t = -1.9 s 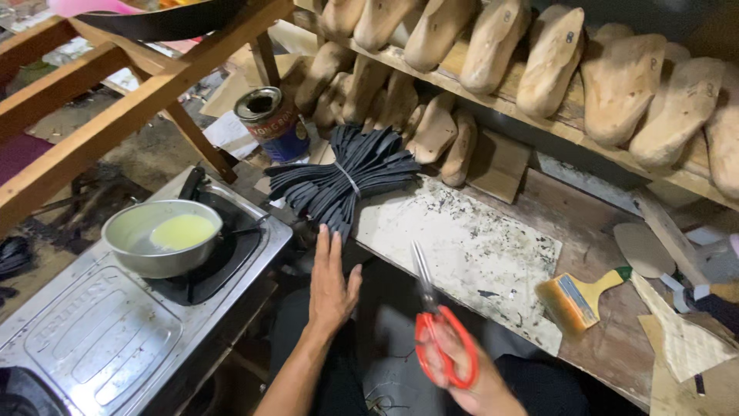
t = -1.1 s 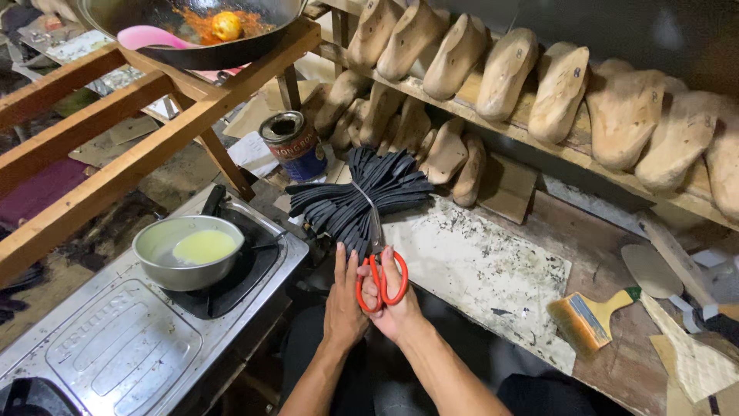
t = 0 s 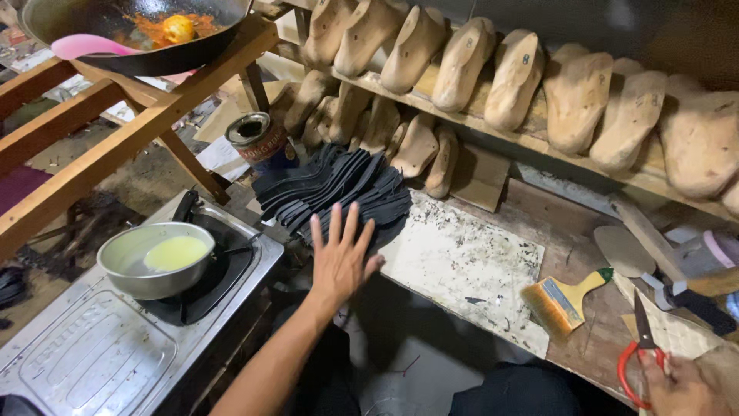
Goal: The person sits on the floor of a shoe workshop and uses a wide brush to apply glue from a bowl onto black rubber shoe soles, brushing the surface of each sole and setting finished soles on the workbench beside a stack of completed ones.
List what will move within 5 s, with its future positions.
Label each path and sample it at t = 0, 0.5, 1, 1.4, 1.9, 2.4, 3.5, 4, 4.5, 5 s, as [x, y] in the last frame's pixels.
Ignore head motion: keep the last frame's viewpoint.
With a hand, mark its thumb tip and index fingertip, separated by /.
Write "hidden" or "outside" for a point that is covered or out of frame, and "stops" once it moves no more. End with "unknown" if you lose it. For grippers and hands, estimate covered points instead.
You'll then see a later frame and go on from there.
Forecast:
red-handled scissors: [647, 352] [650, 344] [651, 355] [652, 377] stops
wide brush with green-tipped handle: [563, 300] [563, 300] [563, 300] [567, 314] [557, 301] [548, 290] [510, 293] [487, 236] [443, 343] [448, 345]
bundle of black rubber soles: [335, 193] [330, 183] [328, 192] [327, 193] [321, 180] [314, 180] [315, 189] stops
black rubber sole: hidden hidden hidden hidden [343, 179] [337, 189] [425, 293] [422, 299] [434, 293] [439, 293]
left hand: [379, 259]/[369, 222] [347, 195]/[333, 171] [337, 258]/[337, 225] [341, 257]/[341, 209] [329, 201]/[330, 195] [307, 229]/[308, 215] [388, 343]/[392, 324] [366, 341]/[382, 326] [384, 345]/[395, 328] [392, 343]/[400, 324]
right hand: [635, 343]/[665, 351] [621, 350]/[640, 346] [620, 362]/[638, 357] [562, 313]/[576, 305] unknown

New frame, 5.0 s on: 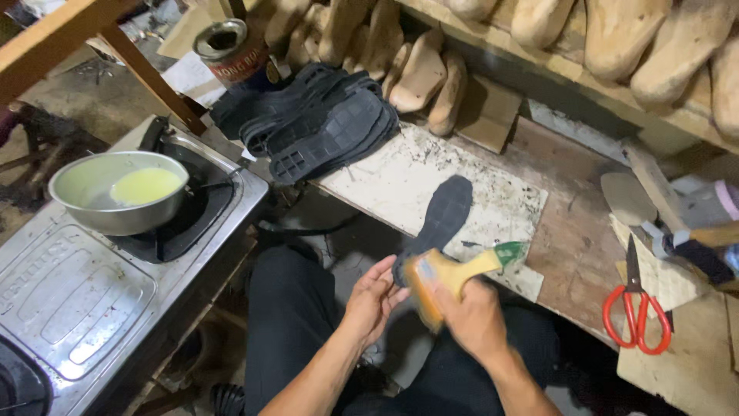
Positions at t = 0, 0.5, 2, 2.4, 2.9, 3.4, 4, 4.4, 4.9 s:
wide brush with green-tipped handle: [450, 276] [432, 283] [422, 283] [426, 251] [459, 197] [416, 284] [430, 343] [431, 343] [453, 239]
black rubber sole: [438, 228] [442, 224] [440, 217] [442, 211] [428, 223] [435, 216] [479, 197] [445, 226] [448, 223]
left hand: [390, 276]/[397, 258] [393, 277]/[396, 255] [385, 267]/[396, 252] [389, 266]/[389, 248] [377, 262]/[384, 250] [367, 252]/[390, 246] [439, 207]/[441, 189] [406, 257]/[404, 264] [403, 273]/[405, 257]
right hand: [430, 288]/[434, 281] [424, 293]/[432, 285] [426, 286]/[418, 262] [421, 267]/[425, 264] [461, 209]/[463, 192] [414, 285]/[416, 266] [414, 344]/[420, 337] [417, 349]/[423, 342] [446, 248]/[454, 242]

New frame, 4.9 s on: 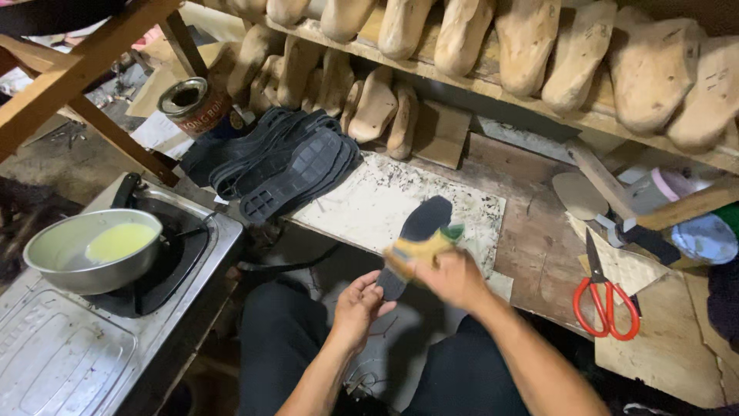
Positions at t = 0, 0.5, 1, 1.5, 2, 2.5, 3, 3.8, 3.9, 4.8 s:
wide brush with green-tipped handle: [418, 251] [409, 288] [418, 228] [468, 180] [486, 198] [403, 277] [409, 315] [426, 247] [467, 286] [464, 372]
black rubber sole: [416, 237] [411, 239] [402, 257] [410, 242] [400, 238] [392, 234] [392, 239] [382, 248] [381, 247] [540, 243]
left hand: [379, 290]/[380, 275] [374, 282]/[386, 267] [378, 283]/[380, 269] [376, 282]/[376, 269] [358, 276]/[371, 265] [358, 281]/[366, 268] [352, 281]/[374, 273] [343, 290]/[351, 277] [342, 283]/[353, 269] [530, 283]/[519, 261]
right hand: [412, 260]/[420, 253] [403, 287]/[404, 272] [413, 237]/[415, 230] [452, 184]/[466, 193] [467, 205]/[472, 204] [397, 283]/[405, 279] [397, 330]/[401, 320] [428, 257]/[426, 247] [454, 296]/[457, 288] [431, 364]/[429, 339]

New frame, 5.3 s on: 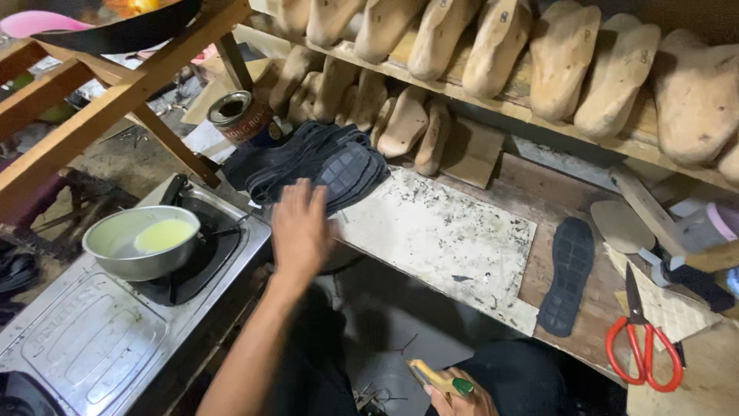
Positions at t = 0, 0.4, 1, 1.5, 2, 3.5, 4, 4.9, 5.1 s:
wide brush with green-tipped handle: [436, 379] [430, 378] [433, 258] [452, 281] [442, 337] [405, 357] [407, 242] [412, 315] [381, 356]
black rubber sole: [337, 177] [375, 218] [415, 287] [424, 275] [430, 269] [410, 269] [411, 275] [410, 259] [408, 258]
left hand: [331, 225]/[322, 189] [357, 257]/[340, 229] [380, 321]/[385, 304] [380, 321]/[392, 306] [387, 316]/[397, 300] [348, 292]/[388, 285] [380, 305]/[391, 292] [370, 301]/[384, 288] [363, 293]/[387, 286]
right hand: [429, 384]/[428, 373] [425, 386]/[426, 371] [429, 271]/[451, 275] [435, 286]/[448, 285] [427, 346]/[435, 335] [403, 370]/[401, 346] [400, 251]/[419, 249] [399, 333]/[394, 314] [395, 360]/[387, 337]

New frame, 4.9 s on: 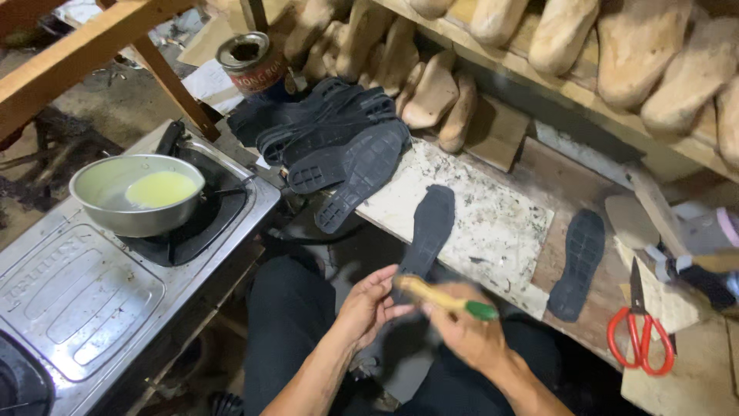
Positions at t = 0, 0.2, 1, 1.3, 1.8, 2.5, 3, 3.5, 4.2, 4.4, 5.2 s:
wide brush with green-tipped handle: [439, 298] [407, 337] [494, 318] [459, 224] [426, 293] [422, 265] [488, 203] [534, 198] [435, 266] [459, 277] [425, 320]
black rubber sole: [425, 239] [425, 238] [439, 242] [427, 255] [439, 245] [438, 245] [427, 251] [427, 239] [426, 232] [425, 237] [428, 244]
right hand: [424, 315]/[421, 296] [420, 341]/[414, 318] [476, 327]/[478, 313] [449, 236]/[471, 244] [425, 295]/[424, 281] [426, 281]/[429, 266] [483, 205]/[491, 209] [502, 207]/[503, 205] [428, 275]/[443, 282] [438, 291]/[444, 294] [417, 327]/[429, 332]

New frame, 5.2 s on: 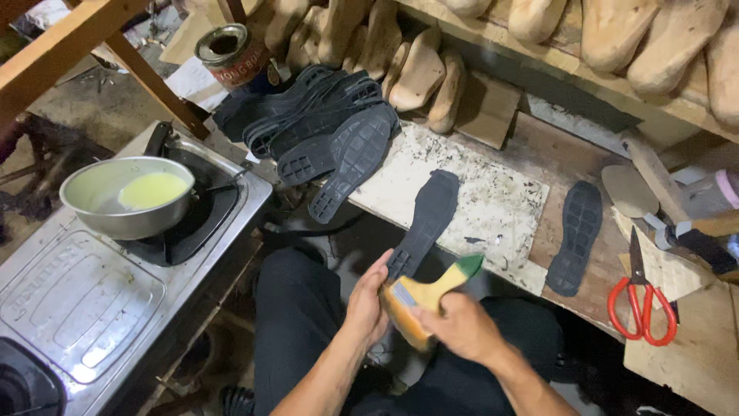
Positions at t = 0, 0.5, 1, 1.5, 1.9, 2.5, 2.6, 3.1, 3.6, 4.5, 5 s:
wide brush with green-tipped handle: [425, 300] [437, 296] [421, 339] [423, 335] [425, 332] [428, 328] [425, 329] [428, 330] [449, 217] [440, 298] [480, 273]
black rubber sole: [424, 225] [429, 220] [449, 248] [581, 248] [577, 246] [580, 237] stops
black rubber sole: [351, 164] [351, 164] [351, 164] [351, 164] [351, 164] [351, 164] [351, 164] [391, 189] [420, 241] [437, 221] [438, 224]
left hand: [385, 268]/[397, 250] [388, 263]/[400, 246] [419, 291]/[422, 256] [560, 290]/[562, 260] [550, 289]/[560, 260] [428, 249]/[423, 230] [361, 235]/[336, 212] [370, 232]/[368, 212] [390, 275]/[393, 256] [396, 268]/[409, 254] [400, 272]/[414, 259]
right hand: [417, 308]/[430, 313] [429, 311]/[436, 290] [413, 346]/[422, 349] [413, 350]/[416, 339] [413, 344]/[418, 335] [417, 332]/[430, 339] [413, 332]/[426, 336] [415, 336]/[426, 340] [441, 223]/[451, 223] [438, 294]/[445, 290] [457, 296]/[460, 296]

